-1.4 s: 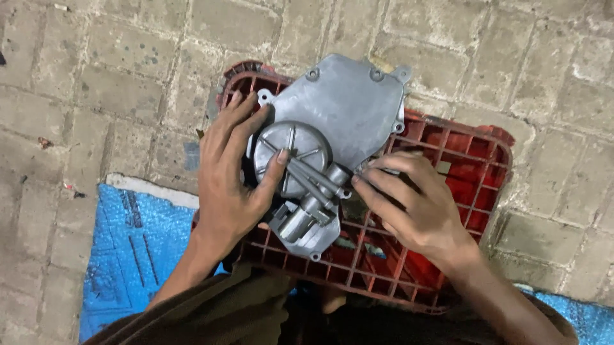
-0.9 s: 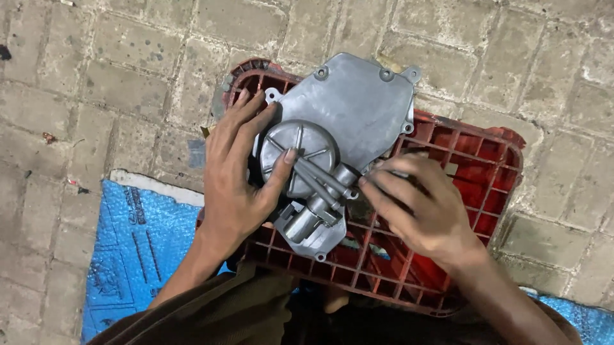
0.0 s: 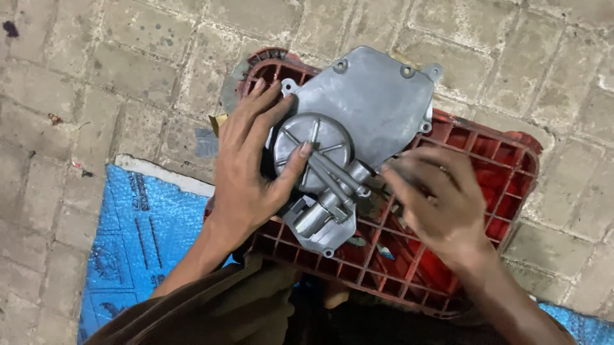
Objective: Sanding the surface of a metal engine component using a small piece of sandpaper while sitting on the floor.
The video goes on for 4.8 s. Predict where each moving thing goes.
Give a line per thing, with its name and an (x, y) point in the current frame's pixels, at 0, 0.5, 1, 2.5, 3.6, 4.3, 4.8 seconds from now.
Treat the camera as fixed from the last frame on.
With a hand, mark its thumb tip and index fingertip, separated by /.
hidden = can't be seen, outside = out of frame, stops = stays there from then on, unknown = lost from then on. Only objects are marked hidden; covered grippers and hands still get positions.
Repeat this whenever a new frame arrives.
small folded gray sandpaper: (407, 176) (392, 193) (392, 195) (385, 197) (390, 190) (407, 181) (405, 184)
right hand: (392, 171)/(385, 173) (382, 195)/(373, 192) (373, 199)/(369, 195) (372, 184)/(369, 192) (372, 183)/(366, 186) (387, 176)/(389, 182) (390, 182)/(386, 184)

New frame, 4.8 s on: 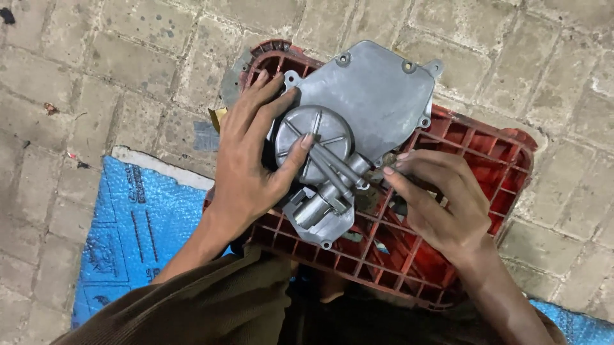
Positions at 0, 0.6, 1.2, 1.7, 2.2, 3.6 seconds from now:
small folded gray sandpaper: (407, 174) (394, 182) (379, 195) (388, 189) (387, 183) (377, 195)
right hand: (391, 173)/(388, 174) (374, 195)/(368, 184) (363, 185)/(365, 189) (367, 186)/(364, 187) (363, 179)/(361, 181) (374, 183)/(374, 178)

